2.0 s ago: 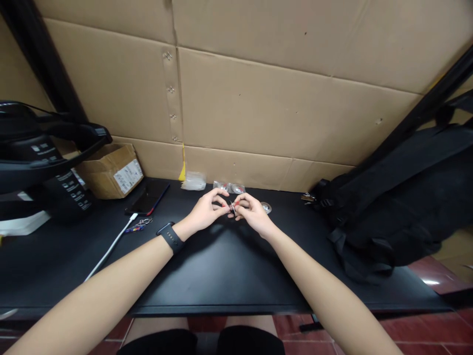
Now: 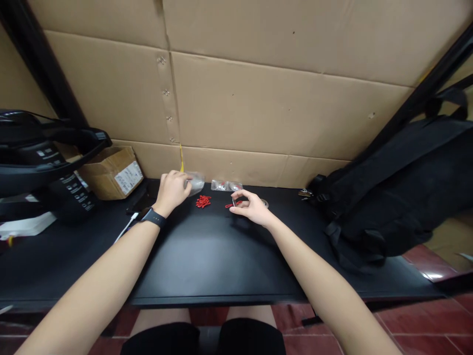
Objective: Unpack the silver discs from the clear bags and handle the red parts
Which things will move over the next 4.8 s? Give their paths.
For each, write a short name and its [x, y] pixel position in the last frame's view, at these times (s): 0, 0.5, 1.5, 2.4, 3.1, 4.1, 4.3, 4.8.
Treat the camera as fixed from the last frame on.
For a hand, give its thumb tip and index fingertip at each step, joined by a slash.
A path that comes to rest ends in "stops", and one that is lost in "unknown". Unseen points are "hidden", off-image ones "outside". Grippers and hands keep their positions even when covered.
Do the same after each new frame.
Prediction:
silver disc with red pin: [235, 203] [251, 190] [250, 216] [245, 211] [236, 210] [231, 207] [233, 212] [232, 206]
silver disc with red pin: [233, 204] [249, 191] [248, 218] [244, 212] [234, 211] [230, 207] [231, 212] [231, 206]
small clear plastic bag: [194, 180] [230, 221] [232, 208] [231, 208] [227, 205] [230, 216] [233, 216] [231, 204]
left hand: [189, 183]/[193, 181] [229, 222]/[232, 216] [232, 233]/[242, 223] [229, 227]/[242, 225] [228, 228]/[240, 224] [219, 215]/[230, 210] [224, 219]/[226, 212] [222, 208]/[219, 212]
right hand: [231, 210]/[232, 199] [245, 196]/[248, 187] [248, 232]/[250, 219] [240, 224]/[246, 217] [239, 216]/[236, 209] [238, 208]/[236, 207] [241, 217]/[236, 208] [238, 207]/[240, 211]

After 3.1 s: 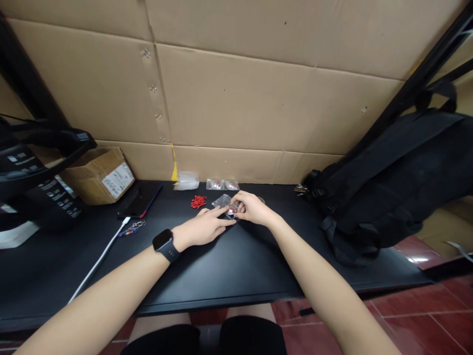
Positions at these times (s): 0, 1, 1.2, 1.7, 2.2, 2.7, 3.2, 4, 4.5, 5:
silver disc with red pin: [232, 210] [227, 208] [229, 212] [228, 206] [228, 208] [227, 204] [248, 189] hidden hidden hidden
silver disc with red pin: [231, 211] [226, 208] [228, 212] [227, 206] [226, 208] [225, 204] [247, 189] hidden hidden hidden
small clear plastic bag: [223, 205] [226, 217] [229, 216] [227, 204] [227, 208] [226, 204] [248, 189] [256, 188] stops
left hand: [224, 229]/[237, 225] [215, 217]/[226, 211] [221, 220]/[222, 212] [217, 209]/[215, 213] [224, 216]/[225, 204] [216, 207]/[219, 194] [215, 205]/[217, 199] [214, 210]/[218, 206] stops
right hand: [236, 216]/[232, 209] [235, 208]/[232, 207] [237, 217]/[233, 208] [234, 207]/[237, 210] [232, 216]/[228, 207] [232, 208]/[230, 198] [252, 190]/[254, 183] [251, 194]/[251, 192] stops

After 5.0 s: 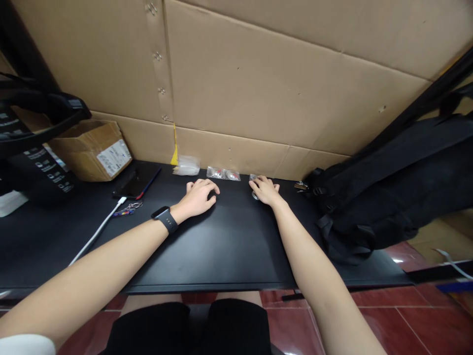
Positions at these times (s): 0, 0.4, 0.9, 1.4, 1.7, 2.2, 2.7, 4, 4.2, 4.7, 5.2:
silver disc: hidden hidden hidden hidden hidden [257, 194] [248, 186] [225, 192] [225, 192] [223, 193] [222, 204]
small red pin: hidden hidden hidden hidden hidden hidden hidden [220, 192] [221, 192] [221, 193] [224, 201]
left hand: [214, 197]/[218, 195] [215, 197]/[220, 196] [215, 199]/[221, 198] [193, 174]/[197, 174] [196, 185]/[199, 183] [203, 193]/[204, 193] [206, 185]/[206, 188] [220, 192]/[221, 193] [220, 191]/[221, 192] [220, 189]/[223, 189] [219, 199]/[221, 193]
right hand: [250, 182]/[250, 183] [251, 182]/[249, 184] [251, 181]/[248, 184] [246, 186]/[246, 184] [254, 197]/[251, 183] [253, 193]/[254, 184] [242, 191]/[243, 181] [222, 193]/[222, 198] [229, 188]/[223, 199] [225, 194]/[224, 200] [228, 199]/[228, 203]

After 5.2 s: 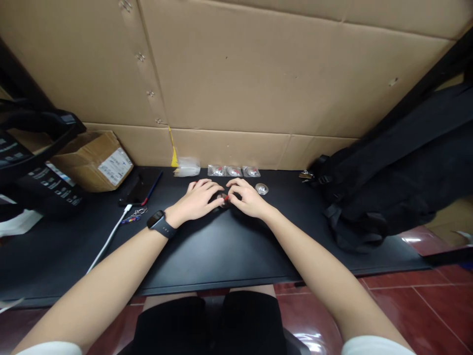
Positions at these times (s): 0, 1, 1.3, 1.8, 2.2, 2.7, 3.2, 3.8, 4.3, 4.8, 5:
silver disc: [261, 189] [260, 187] [260, 187] [260, 186] [246, 178] [223, 185] [223, 192] [226, 192] [214, 184] [213, 184] [216, 188]
small red pin: hidden hidden [202, 187] [208, 189] [214, 186] [220, 185] [222, 192] [224, 192] [211, 184] [211, 184] [214, 186]
left hand: [221, 197]/[223, 192] [199, 188]/[198, 186] [201, 189]/[200, 188] [207, 189]/[206, 190] [214, 187]/[213, 189] [224, 188]/[225, 190] [224, 190]/[224, 191] [225, 195]/[226, 195] [212, 185]/[213, 187] [211, 184]/[212, 187] [216, 187]/[215, 189]
right hand: [230, 196]/[230, 200] [260, 192]/[256, 185] [260, 192]/[256, 186] [261, 189]/[255, 184] [243, 186]/[239, 171] [222, 198]/[226, 187] [228, 191]/[225, 192] [228, 193]/[227, 195] [225, 202]/[221, 198] [229, 199]/[229, 201] [228, 192]/[229, 195]

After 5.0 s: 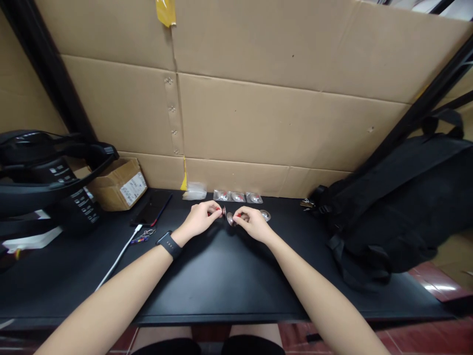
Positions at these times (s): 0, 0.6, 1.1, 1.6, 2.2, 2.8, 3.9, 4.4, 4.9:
silver disc: [231, 219] [229, 218] [230, 217] [235, 214] [257, 200] [249, 215] [252, 235] [241, 231] [240, 221]
small red pin: [236, 217] [233, 217] [236, 217] [240, 215] [260, 204] [252, 217] [253, 234] [245, 230] hidden
silver disc: [224, 213] [227, 217] [229, 217] [233, 214] [254, 199] [247, 215] [249, 237] [239, 232] [238, 221]
small red pin: [221, 211] [224, 214] [226, 215] [229, 214] [251, 202] [244, 215] hidden hidden hidden
small clear plastic bag: hidden hidden hidden hidden [234, 235] [236, 228] [237, 223] [234, 220] [236, 226]
left hand: [223, 212]/[222, 214] [227, 215]/[226, 216] [223, 209]/[223, 211] [191, 203]/[192, 199] [234, 242]/[234, 233] [232, 235]/[233, 233] [227, 242]/[240, 242] stops
right hand: [233, 218]/[234, 220] [231, 217]/[231, 211] [228, 226]/[227, 209] [232, 222]/[231, 206] [249, 203]/[252, 195] [244, 224]/[240, 211] [251, 245]/[248, 238] [243, 239]/[239, 233] [239, 225]/[238, 218]

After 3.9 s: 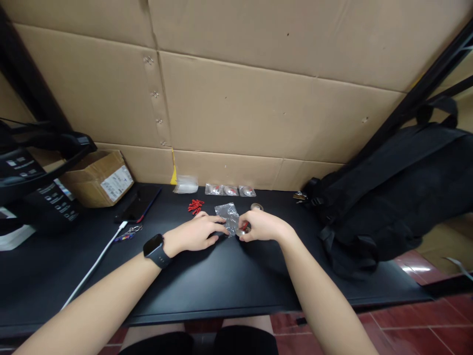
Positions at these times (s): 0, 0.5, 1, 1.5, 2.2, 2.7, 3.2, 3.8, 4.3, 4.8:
silver disc: [243, 229] [232, 226] [231, 215] [231, 216] [225, 210] [224, 212] [223, 214] [222, 214] [244, 188] [247, 189]
small red pin: [245, 228] [237, 224] hidden hidden hidden hidden [226, 213] [225, 213] hidden hidden
silver disc: [241, 231] [230, 227] [230, 215] [230, 216] [224, 210] [223, 212] [221, 214] [221, 214] [243, 188] [245, 189]
small clear plastic bag: [228, 217] [225, 215] [227, 220] [231, 222] [225, 211] [224, 212] [222, 214] [222, 214] [243, 188] [248, 191]
left hand: [218, 237]/[231, 236] [217, 238]/[231, 238] [216, 239]/[231, 239] [219, 225]/[222, 223] [217, 216]/[214, 214] [220, 218]/[221, 209] [212, 211]/[215, 200] [213, 212]/[214, 201] [210, 214]/[215, 208] [202, 205]/[207, 201]
right hand: [242, 239]/[240, 232] [235, 233]/[230, 227] [231, 219]/[229, 212] [239, 219]/[234, 216] [232, 213]/[226, 203] [230, 216]/[224, 206] [230, 215]/[229, 203] [228, 219]/[225, 204] [251, 188]/[248, 188] [248, 201]/[243, 198]

